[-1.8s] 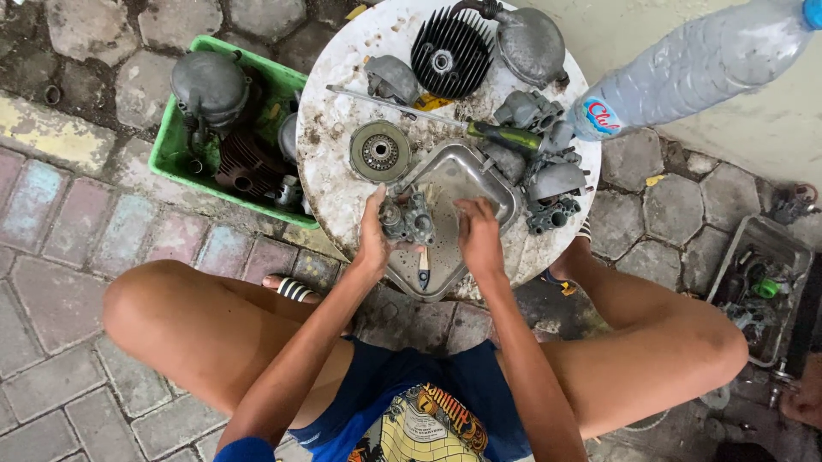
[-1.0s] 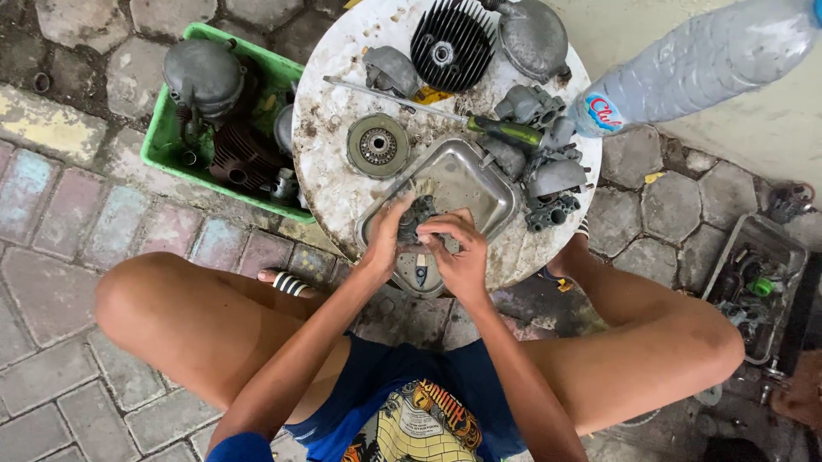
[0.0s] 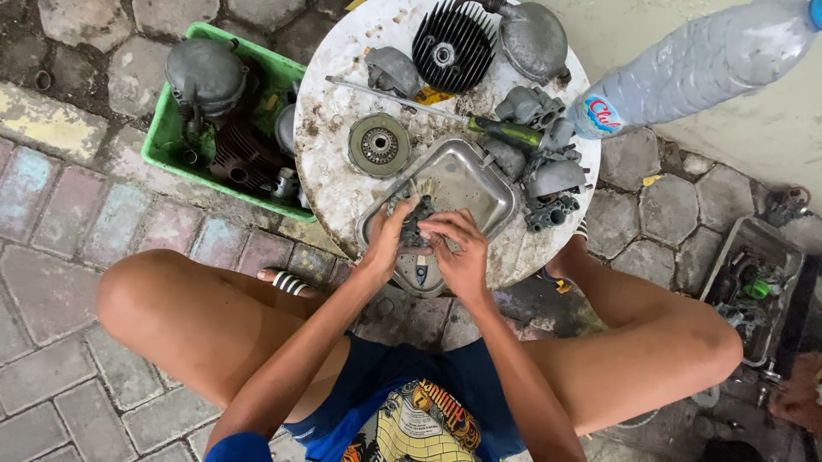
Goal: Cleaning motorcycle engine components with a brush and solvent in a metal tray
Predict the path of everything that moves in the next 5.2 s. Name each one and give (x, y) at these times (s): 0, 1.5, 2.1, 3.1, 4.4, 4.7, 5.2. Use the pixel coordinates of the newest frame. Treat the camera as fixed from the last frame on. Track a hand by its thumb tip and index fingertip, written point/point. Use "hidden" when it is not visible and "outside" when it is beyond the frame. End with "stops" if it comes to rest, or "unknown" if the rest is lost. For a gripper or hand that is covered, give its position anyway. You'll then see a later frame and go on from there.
grey metal carburetor body: (414, 223) (399, 205) (379, 195) (375, 195) (397, 205) (401, 209) (410, 217)
small grey abrasive scrap: hidden hidden hidden (410, 246) (469, 215) (485, 209) (436, 241)
left hand: (417, 193)/(394, 202) (393, 178)/(386, 184) (363, 167)/(371, 174) (361, 170)/(369, 169) (377, 179)/(391, 189) (387, 182)/(398, 190) (395, 195)/(407, 207)
right hand: (429, 226)/(420, 224) (421, 270)/(428, 251) (401, 266)/(388, 243) (402, 240)/(394, 235) (450, 224)/(458, 209) (473, 209)/(481, 186) (416, 230)/(413, 223)

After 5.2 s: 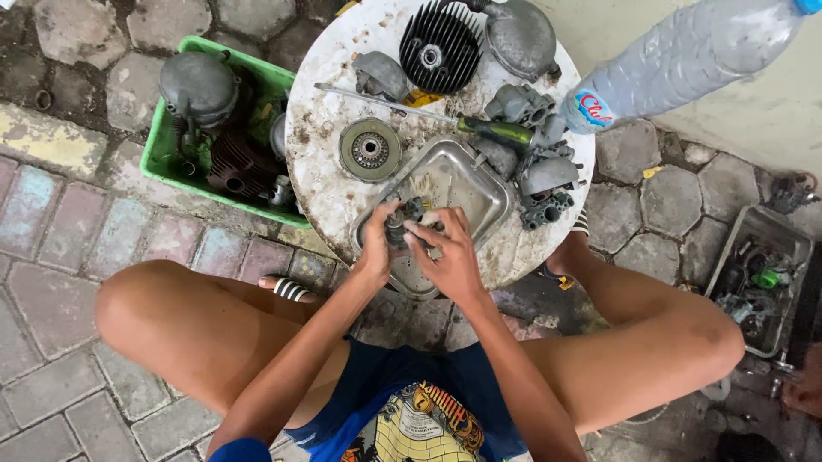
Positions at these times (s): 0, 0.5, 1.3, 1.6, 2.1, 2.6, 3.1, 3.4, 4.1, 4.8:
grey metal carburetor body: (405, 221) (402, 223) (417, 233) (419, 236) (434, 237) (445, 247) (437, 248) (433, 250) (408, 231) (406, 227)
small grey abrasive scrap: (430, 244) (430, 250) (440, 257) (439, 257) (459, 273) (470, 274) (473, 286) (465, 279) (436, 254) (435, 250)
left hand: (389, 200)/(403, 210) (391, 199)/(395, 209) (404, 208)/(405, 216) (407, 208)/(411, 213) (422, 211)/(417, 217) (435, 212)/(442, 218) (422, 229)/(423, 227) (427, 220)/(395, 220) (397, 206)/(378, 212) (393, 210)/(381, 210)
right hand: (410, 234)/(406, 227) (409, 236)/(408, 234) (411, 251)/(419, 236) (408, 255)/(418, 238) (435, 258)/(442, 264) (444, 256)/(445, 244) (442, 278)/(446, 275) (437, 269)/(435, 264) (408, 251)/(410, 238) (408, 246)/(418, 246)

